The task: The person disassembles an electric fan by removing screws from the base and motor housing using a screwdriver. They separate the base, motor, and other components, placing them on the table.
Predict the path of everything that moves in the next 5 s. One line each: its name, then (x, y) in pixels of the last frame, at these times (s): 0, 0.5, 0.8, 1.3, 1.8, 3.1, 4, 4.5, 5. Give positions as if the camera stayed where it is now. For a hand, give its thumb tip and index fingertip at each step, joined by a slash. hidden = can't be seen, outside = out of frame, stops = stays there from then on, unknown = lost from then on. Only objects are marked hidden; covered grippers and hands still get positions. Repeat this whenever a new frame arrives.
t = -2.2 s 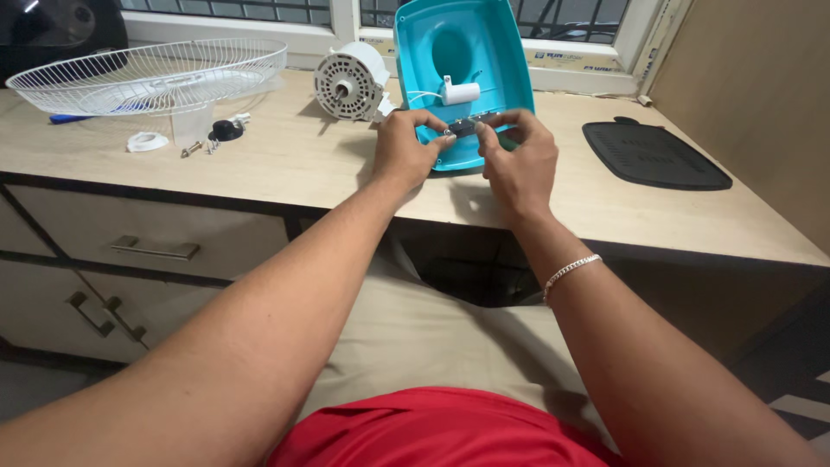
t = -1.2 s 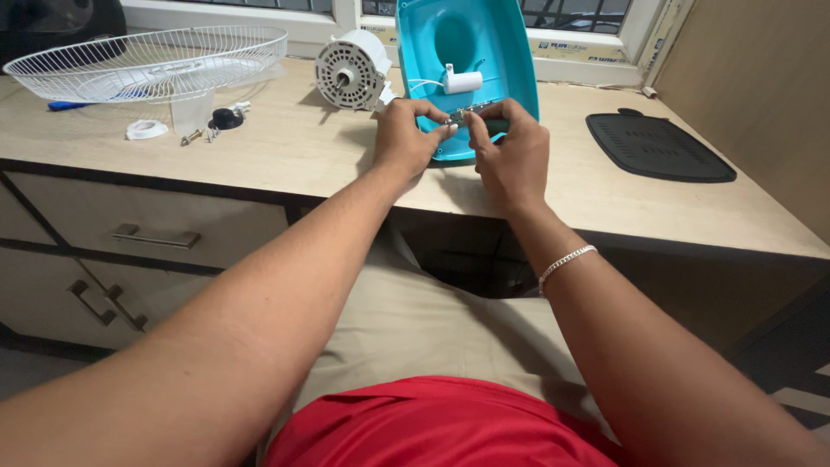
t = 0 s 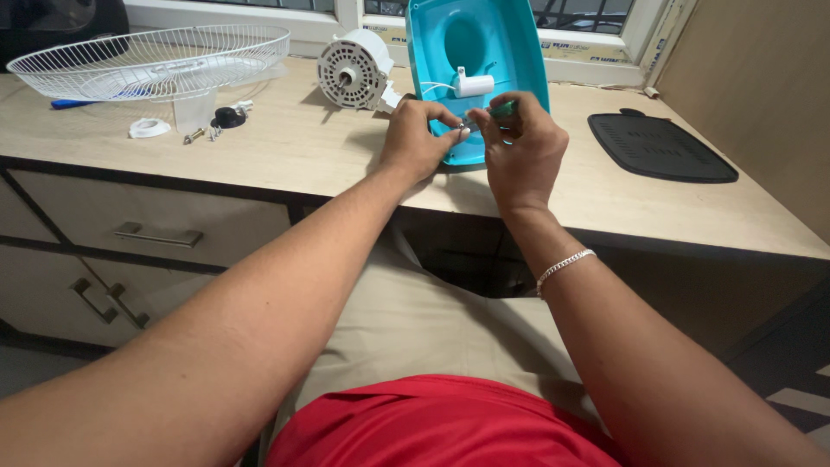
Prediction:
right hand: (472, 111)/(495, 100) (487, 115)/(494, 81) (471, 111)/(494, 75) (482, 117)/(497, 68) (486, 114)/(503, 69) (491, 107)/(500, 70) (474, 108)/(479, 72) (479, 110)/(485, 78) (468, 114)/(470, 82)

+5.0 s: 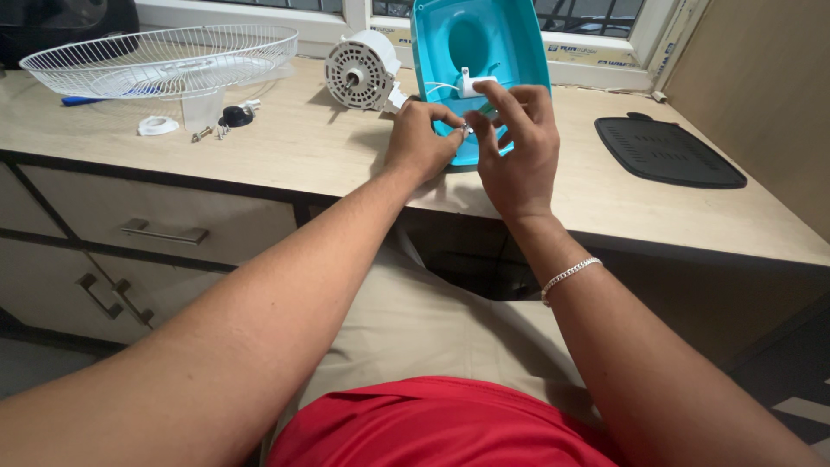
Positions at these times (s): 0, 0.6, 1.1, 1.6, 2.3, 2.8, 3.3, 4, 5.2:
green-handled screwdriver: (492, 109) (500, 101) (498, 104) (496, 108) (499, 109) (501, 110) (502, 107) (499, 109) (514, 104)
right hand: (476, 116)/(478, 84) (492, 102)/(508, 78) (494, 105)/(495, 81) (482, 112)/(485, 79) (482, 113)/(489, 88) (482, 111)/(490, 82) (492, 112)/(500, 70) (480, 114)/(493, 79) (501, 104)/(520, 76)

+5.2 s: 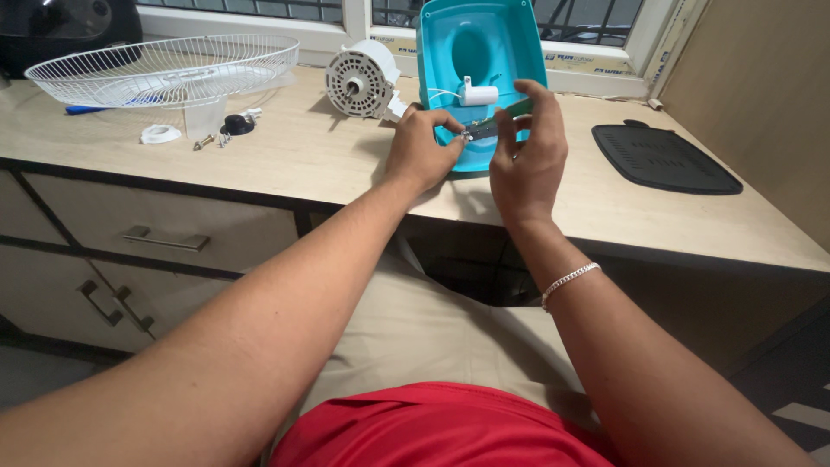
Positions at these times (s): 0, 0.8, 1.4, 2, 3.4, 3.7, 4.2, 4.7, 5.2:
teal plastic fan base: (481, 82) (480, 82) (480, 82) (483, 84) (482, 82) (486, 84) (478, 87) (476, 94) (436, 98)
green-handled screwdriver: (511, 113) (498, 147) (490, 151) (493, 151) (494, 151) (495, 150) (495, 151) (490, 154) (436, 173)
small metal screw: (467, 135) (465, 134) (463, 133) (466, 134) (459, 132) (443, 110) (424, 90) (384, 113) hidden
left hand: (464, 140)/(459, 132) (462, 140)/(458, 133) (458, 140)/(459, 129) (463, 142)/(461, 123) (461, 133)/(446, 138) (446, 111)/(440, 117) (427, 92)/(422, 98) (385, 111)/(388, 118) (345, 114)/(348, 119)
right hand: (499, 113)/(517, 86) (490, 136)/(478, 126) (475, 143)/(467, 128) (474, 140)/(469, 126) (474, 138)/(471, 126) (476, 138)/(473, 124) (476, 141)/(470, 127) (472, 142)/(468, 126) (423, 173)/(415, 151)

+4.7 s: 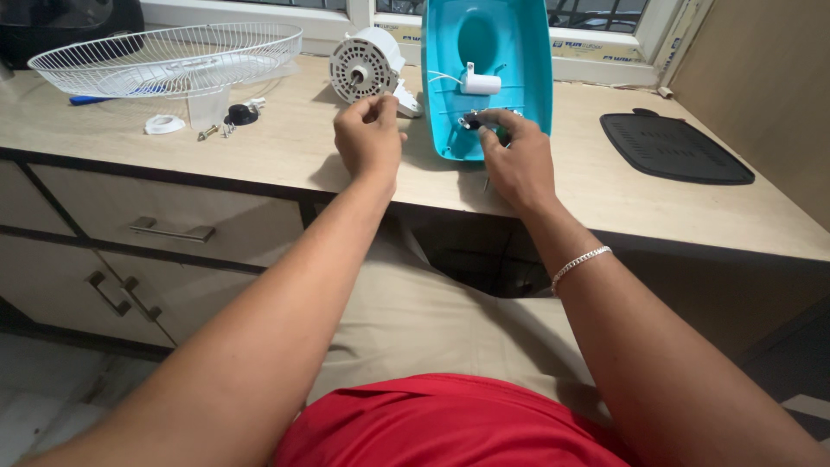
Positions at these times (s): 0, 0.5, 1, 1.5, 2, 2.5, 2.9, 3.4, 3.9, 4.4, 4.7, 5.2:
teal plastic fan base: (486, 73) (445, 76) (445, 76) (445, 76) (445, 76) (445, 76) (453, 84) (452, 81) (458, 77) (459, 74) (454, 73) (451, 73)
green-handled screwdriver: (498, 141) (443, 160) (377, 163) (382, 165) (386, 156) (473, 124) (538, 128) (543, 126) (542, 128) (541, 125) (536, 123) (530, 124)
left hand: (392, 97)/(395, 104) (351, 100)/(354, 105) (276, 108)/(277, 112) (236, 110)/(238, 107) (245, 117)/(243, 115) (399, 109)/(385, 82) (447, 134)/(438, 114) (450, 135)/(425, 121) (456, 130)/(425, 126) stops
right hand: (480, 129)/(477, 112) (429, 160)/(422, 137) (363, 167)/(351, 145) (365, 167)/(357, 151) (372, 157)/(363, 140) (463, 100)/(466, 112) (530, 93)/(529, 123) (530, 100)/(520, 117) (527, 105)/(516, 120) (523, 103)/(526, 119) (508, 107)/(524, 121) (506, 113)/(538, 110)

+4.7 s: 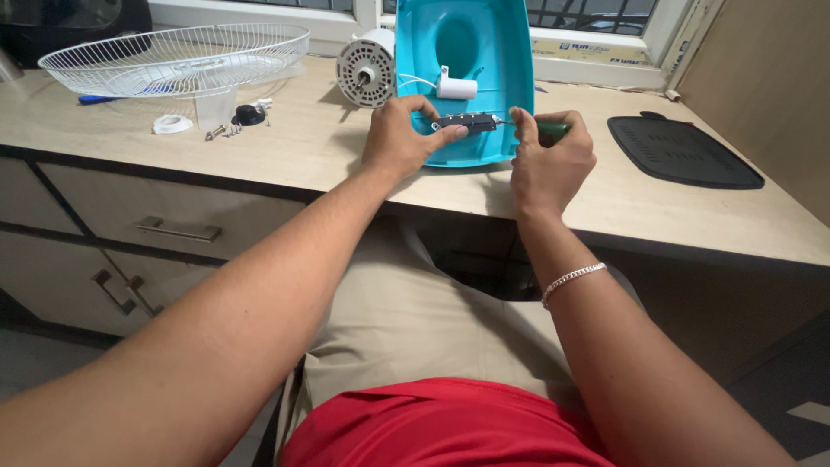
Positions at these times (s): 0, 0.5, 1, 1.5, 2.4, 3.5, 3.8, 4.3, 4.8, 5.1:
green-handled screwdriver: (543, 127) (537, 128) (537, 119) (535, 114) (535, 114) (538, 111) stops
right hand: (515, 110)/(531, 125) (512, 116)/(545, 114) (518, 111)/(543, 100) (520, 119)/(536, 87) (516, 103)/(531, 91) (531, 122)/(547, 79) (527, 108)/(557, 73) (527, 110)/(549, 71) (537, 122)/(549, 70) (533, 110)/(551, 67)

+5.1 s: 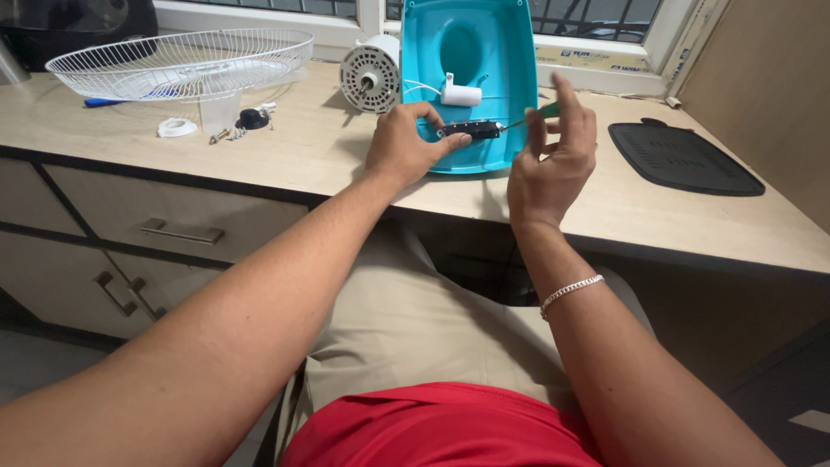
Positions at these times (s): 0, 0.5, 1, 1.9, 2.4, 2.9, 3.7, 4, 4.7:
teal plastic fan base: (468, 83) (467, 85) (465, 83) (463, 85) (463, 84) (466, 85) (469, 86) (472, 87) (450, 85)
green-handled screwdriver: (543, 114) (542, 112) (541, 115) (542, 117) (541, 114) (577, 127) (550, 142) (544, 142) (552, 131)
left hand: (468, 142)/(436, 136) (467, 142)/(436, 137) (466, 138)/(434, 136) (465, 133)/(431, 138) (465, 133)/(431, 138) (465, 135)/(432, 140) (456, 131)/(431, 117) (459, 128)/(439, 95) (476, 146)/(478, 134)
right hand: (536, 117)/(555, 75) (530, 108)/(539, 85) (541, 122)/(543, 81) (533, 116)/(545, 86) (535, 123)/(548, 83) (566, 119)/(594, 89) (527, 141)/(549, 132) (521, 145)/(543, 134) (536, 117)/(520, 141)

